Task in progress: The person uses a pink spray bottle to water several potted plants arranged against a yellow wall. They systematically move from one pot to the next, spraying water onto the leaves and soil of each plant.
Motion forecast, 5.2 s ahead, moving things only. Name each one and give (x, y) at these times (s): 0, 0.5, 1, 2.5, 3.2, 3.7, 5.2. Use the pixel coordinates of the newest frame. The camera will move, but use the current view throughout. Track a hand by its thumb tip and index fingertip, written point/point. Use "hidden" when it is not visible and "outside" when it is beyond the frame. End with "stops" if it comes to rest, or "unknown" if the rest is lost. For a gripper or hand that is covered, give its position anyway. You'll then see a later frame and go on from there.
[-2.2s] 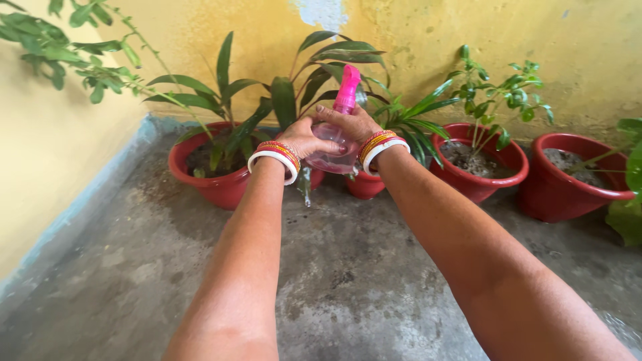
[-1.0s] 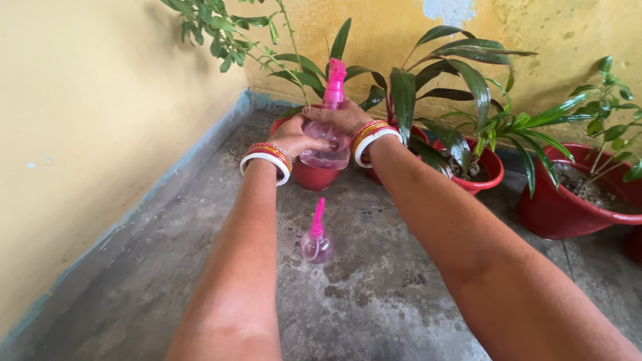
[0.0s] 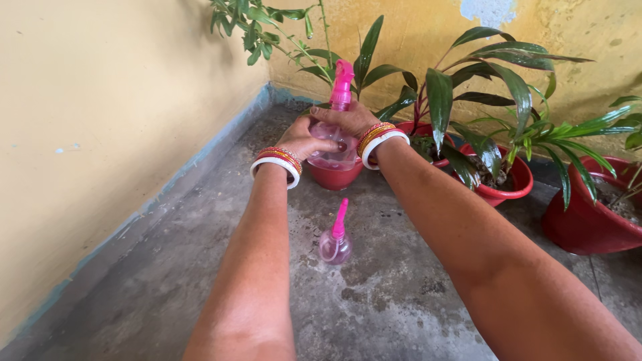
clear spray bottle with pink nozzle: (336, 127) (379, 123) (436, 123) (579, 156) outside outside (566, 170)
left hand: (343, 148)/(330, 118) (383, 143)/(365, 114) (434, 143)/(417, 111) (583, 180)/(559, 134) outside outside (566, 202)/(553, 158)
right hand: (315, 112)/(319, 111) (362, 102)/(370, 97) (421, 104)/(427, 101) (569, 131)/(570, 133) outside outside (560, 148)/(564, 134)

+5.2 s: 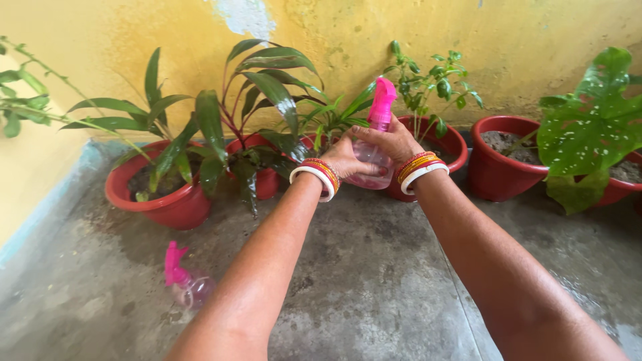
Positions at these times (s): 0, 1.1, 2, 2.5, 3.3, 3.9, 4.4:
clear spray bottle with pink nozzle: (375, 145) (281, 126) (202, 143) (168, 167) (166, 160) (168, 145) (200, 167)
left hand: (381, 173)/(369, 136) (294, 148)/(273, 115) (216, 168)/(192, 134) (181, 192)/(168, 159) (180, 187)/(153, 151) (182, 170)/(152, 138) (209, 189)/(199, 158)
right hand: (359, 129)/(365, 115) (253, 113)/(261, 110) (166, 133)/(175, 123) (132, 163)/(140, 156) (134, 156)/(144, 136) (134, 140)/(147, 120) (175, 158)/(183, 155)

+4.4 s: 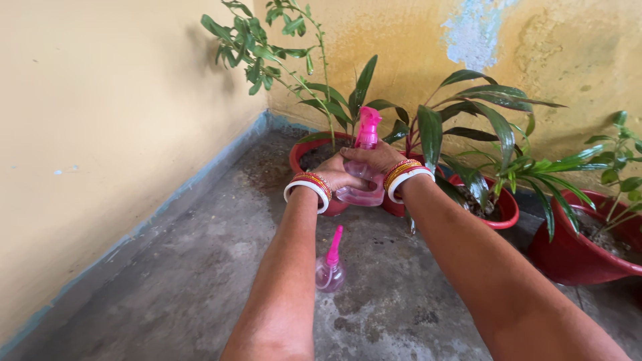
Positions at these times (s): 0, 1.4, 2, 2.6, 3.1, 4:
clear spray bottle with pink nozzle: (363, 165) (455, 179) (498, 193) (565, 207) (618, 220) outside
left hand: (374, 188)/(362, 157) (459, 205)/(449, 167) (504, 221)/(495, 181) (564, 238)/(546, 180) (614, 251)/(612, 204) outside
right hand: (345, 150)/(347, 149) (443, 154)/(437, 163) (497, 164)/(485, 165) (567, 176)/(553, 180) (634, 189)/(605, 192) outside

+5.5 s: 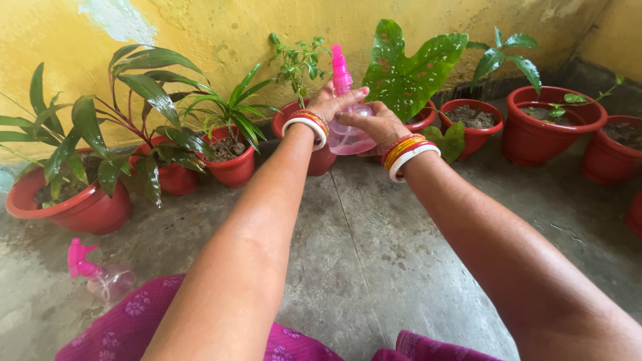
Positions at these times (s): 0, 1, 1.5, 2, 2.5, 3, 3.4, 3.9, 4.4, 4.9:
clear spray bottle with pink nozzle: (348, 113) (436, 138) (449, 124) (474, 128) (449, 139) (429, 143) (414, 147) (416, 144) (461, 145) (493, 143)
left hand: (363, 91)/(352, 82) (456, 117)/(443, 110) (475, 103)/(453, 101) (498, 112)/(477, 104) (469, 128)/(455, 118) (445, 129)/(433, 120) (426, 132)/(415, 128) (430, 129)/(420, 121) (481, 133)/(472, 125) (519, 139)/(507, 126)
right hand: (341, 116)/(356, 107) (438, 140)/(439, 134) (449, 132)/(448, 124) (469, 144)/(480, 126) (444, 153)/(454, 136) (426, 156)/(438, 141) (413, 157)/(421, 144) (415, 152)/(421, 143) (454, 154)/(467, 144) (481, 153)/(502, 144)

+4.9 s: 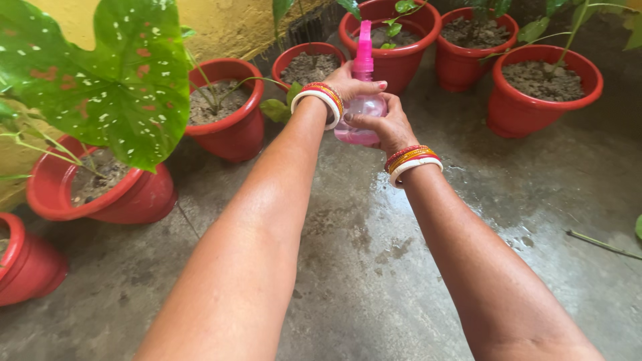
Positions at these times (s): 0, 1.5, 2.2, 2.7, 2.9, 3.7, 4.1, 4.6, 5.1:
clear spray bottle with pink nozzle: (361, 97) (409, 90) (469, 103) (477, 112) (472, 108) (401, 76) (368, 74) (334, 75) (321, 77)
left hand: (384, 86)/(371, 69) (443, 72)/(426, 47) (508, 89)/(492, 74) (510, 103)/(500, 81) (508, 99)/(498, 74) (428, 48)/(422, 46) (393, 43)/(387, 36) (353, 42)/(339, 38) (332, 50)/(317, 44)
right hand: (349, 118)/(370, 95) (397, 107)/(420, 89) (451, 110)/(477, 102) (455, 115)/(479, 118) (450, 111)/(477, 112) (390, 89)/(416, 74) (356, 86)/(378, 65) (327, 87)/(349, 71) (314, 89)/(333, 76)

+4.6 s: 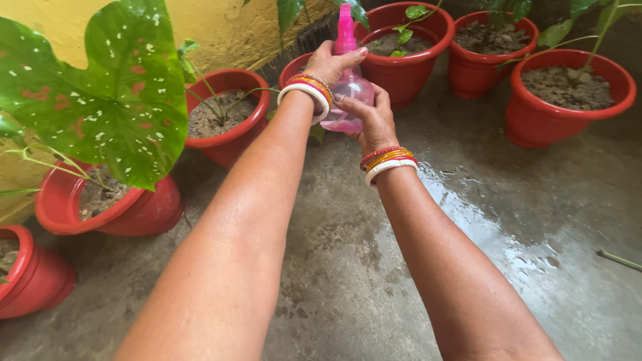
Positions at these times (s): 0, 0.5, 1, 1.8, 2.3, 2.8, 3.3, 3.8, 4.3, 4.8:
clear spray bottle with pink nozzle: (345, 85) (332, 87) (377, 87) (352, 75) (317, 81) (303, 84) (293, 84) (322, 70) (364, 68) (329, 78)
left hand: (364, 52)/(348, 49) (342, 61)/(327, 55) (393, 68)/(373, 56) (366, 56)/(361, 65) (328, 51)/(325, 61) (311, 54)/(288, 55) (301, 55)/(271, 55) (335, 37)/(319, 34) (381, 36)/(378, 39) (343, 51)/(324, 32)
right hand: (341, 98)/(361, 81) (327, 100)/(344, 87) (373, 96)/(389, 91) (348, 79)/(366, 68) (312, 86)/(332, 75) (297, 96)/(317, 81) (288, 97)/(306, 81) (317, 83)/(338, 64) (355, 79)/(379, 59) (323, 91)/(345, 73)

